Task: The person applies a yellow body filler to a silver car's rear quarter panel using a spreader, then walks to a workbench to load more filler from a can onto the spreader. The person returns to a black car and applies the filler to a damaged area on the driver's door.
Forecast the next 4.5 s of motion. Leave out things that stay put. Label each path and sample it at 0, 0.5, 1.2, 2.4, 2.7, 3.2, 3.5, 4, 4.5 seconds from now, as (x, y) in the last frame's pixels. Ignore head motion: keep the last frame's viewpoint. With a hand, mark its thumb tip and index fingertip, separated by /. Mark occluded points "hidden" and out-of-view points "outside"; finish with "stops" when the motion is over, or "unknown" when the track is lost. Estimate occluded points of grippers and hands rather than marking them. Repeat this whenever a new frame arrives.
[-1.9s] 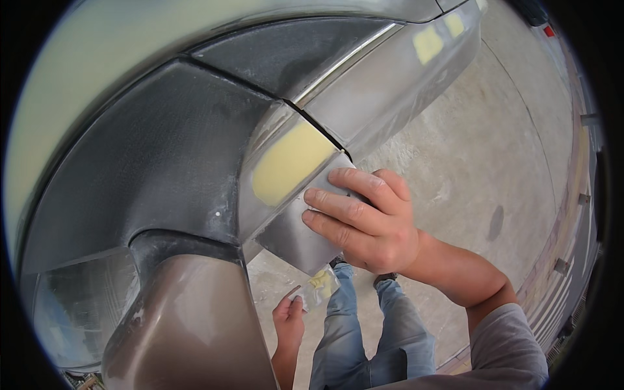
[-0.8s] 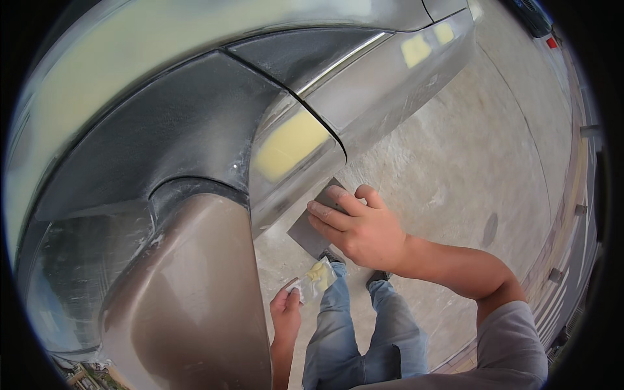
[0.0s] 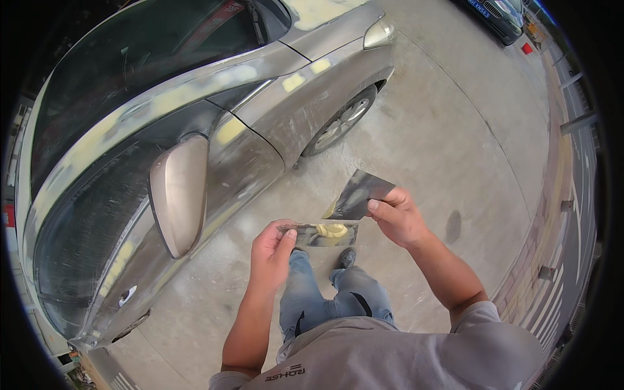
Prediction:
wide metal spreader: (359, 196) (391, 230) (392, 218) (499, 113) (493, 91) (503, 46) (508, 36) outside outside
narrow metal spreader: (325, 234) (347, 264) (323, 250) (470, 126) (465, 69) (491, 39) (492, 33) outside outside
left hand: (293, 230)/(297, 224) (310, 261)/(312, 249) (294, 270)/(289, 245) (459, 111)/(459, 109) (455, 57)/(453, 57) (488, 34)/(489, 36) (488, 28)/(487, 29) outside outside
right hand: (371, 207)/(357, 200) (410, 242)/(391, 234) (408, 206)/(397, 202) (506, 121)/(498, 114) (504, 99)/(498, 89) (507, 56)/(504, 45) (511, 43)/(509, 35) (479, 4)/outside outside

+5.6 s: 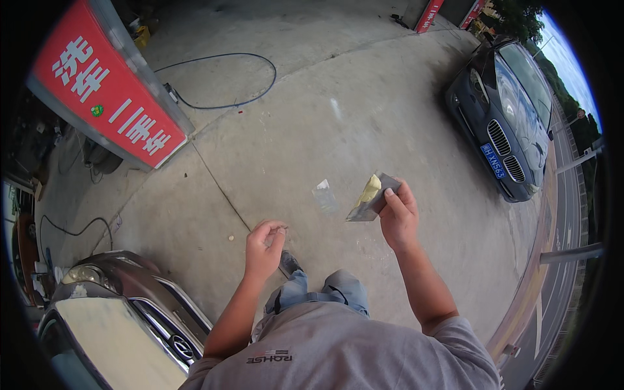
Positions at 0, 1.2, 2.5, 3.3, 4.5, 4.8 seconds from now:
wide metal spreader: (372, 199) (344, 195) (318, 43) (356, 18) outside outside
narrow metal spreader: (326, 196) (292, 188) (308, 63) (341, 13) outside outside
left hand: (282, 229)/(284, 225) (288, 193)/(285, 188) (292, 59)/(295, 59) (335, 14)/(334, 15) outside outside
right hand: (389, 190)/(382, 180) (352, 192)/(349, 191) (328, 45)/(318, 40) (362, 18)/(359, 19) outside outside

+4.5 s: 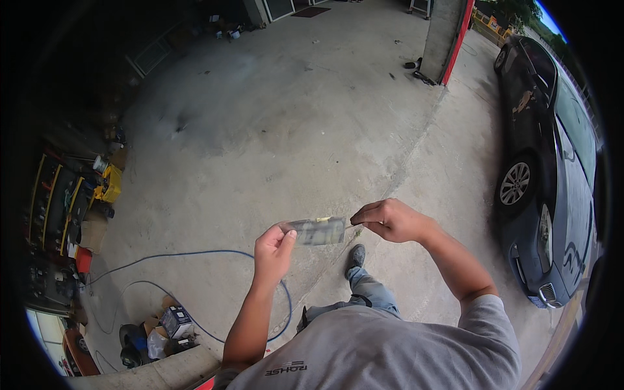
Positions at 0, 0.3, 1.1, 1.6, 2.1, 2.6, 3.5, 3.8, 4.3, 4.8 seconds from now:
wide metal spreader: (355, 224) (375, 116) (270, 71) (254, 76) (263, 39) (257, 37) (213, 37) (211, 34) (202, 35) (176, 43)
narrow metal spreader: (316, 231) (339, 167) (250, 88) (222, 78) (245, 42) (252, 34) (202, 44) (200, 38) (194, 36) (171, 44)
left hand: (291, 230)/(293, 227) (318, 164)/(321, 162) (233, 92)/(235, 93) (211, 83)/(214, 84) (237, 45)/(240, 46) (246, 38)/(246, 42) (196, 48)/(199, 49) (195, 41)/(197, 42) (190, 38)/(192, 39) (169, 45)/(170, 45)
right hand: (367, 223)/(353, 218) (393, 116)/(380, 112) (273, 76)/(264, 78) (257, 69)/(255, 73) (265, 37)/(264, 37) (259, 36)/(258, 35) (215, 34)/(214, 35) (212, 32)/(211, 32) (203, 33)/(202, 33) (177, 42)/(176, 42)

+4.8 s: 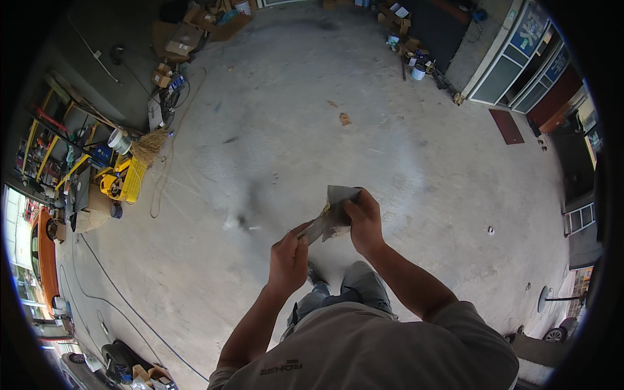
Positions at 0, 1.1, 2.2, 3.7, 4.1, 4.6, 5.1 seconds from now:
wide metal spreader: (341, 203) (334, 59) outside outside outside outside outside
narrow metal spreader: (320, 226) (303, 35) (310, 8) outside outside outside outside
left hand: (305, 237)/(309, 224) (299, 43)/(303, 39) (303, 5)/(305, 7) outside outside outside outside
right hand: (345, 202)/(342, 199) (334, 52)/(329, 56) outside outside outside outside outside

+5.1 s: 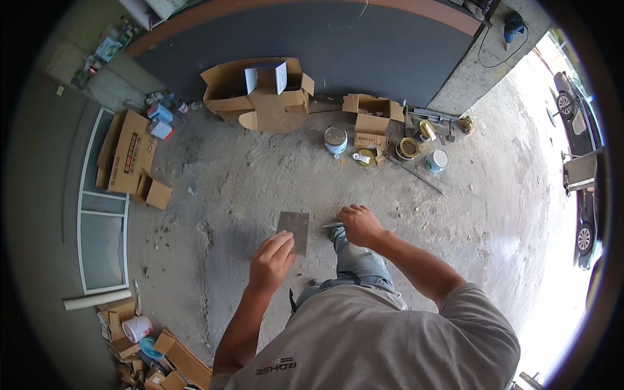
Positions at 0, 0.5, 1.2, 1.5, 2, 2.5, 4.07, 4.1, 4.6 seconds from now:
wide metal spreader: (333, 224) (366, 123) (368, 142) (358, 175) (354, 158) (315, 162) hidden hidden hidden
narrow metal spreader: (293, 232) (352, 121) (343, 122) (329, 142) (319, 152) (321, 138) (314, 154) stops
left hand: (291, 253)/(294, 241) (342, 125)/(341, 122) (349, 115)/(346, 118) (332, 140)/(334, 141) (329, 149)/(332, 147) (329, 135)/(328, 133) (325, 142)/(323, 143) stops
right hand: (348, 225)/(345, 222) (377, 138)/(372, 122) (377, 142)/(372, 148) (363, 177)/(360, 177) (361, 158)/(360, 159) (322, 164)/(321, 163) (336, 144)/(337, 145) (337, 144)/(338, 145) (330, 142)/(331, 145)

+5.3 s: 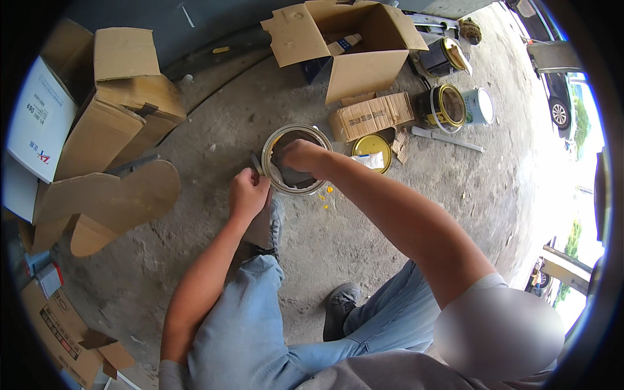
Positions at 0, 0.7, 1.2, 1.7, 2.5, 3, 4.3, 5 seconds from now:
wide metal spreader: (283, 159) (287, 166) (328, 171) (420, 155) (397, 191) (384, 219) (337, 212) (380, 133)
narrow metal spreader: (258, 223) (258, 223) (250, 227) (260, 246) (265, 255) (281, 198) (285, 216) (286, 190)
round metal can lid: (257, 167) (255, 169) (243, 181) (276, 178) (267, 168) stops
left hand: (265, 176)/(259, 183) (264, 176)/(258, 185) (251, 179)/(248, 187) (291, 201)/(288, 204) (284, 227)/(273, 231) (261, 179)/(271, 180) (260, 206)/(276, 188) (229, 189)/(242, 176)
right hand: (284, 167)/(273, 162) (297, 159)/(296, 157) (339, 168)/(335, 152) (450, 157)/(432, 133) (428, 228)/(425, 213) (425, 246)/(423, 248) (351, 254)/(348, 254) (413, 158)/(399, 139)

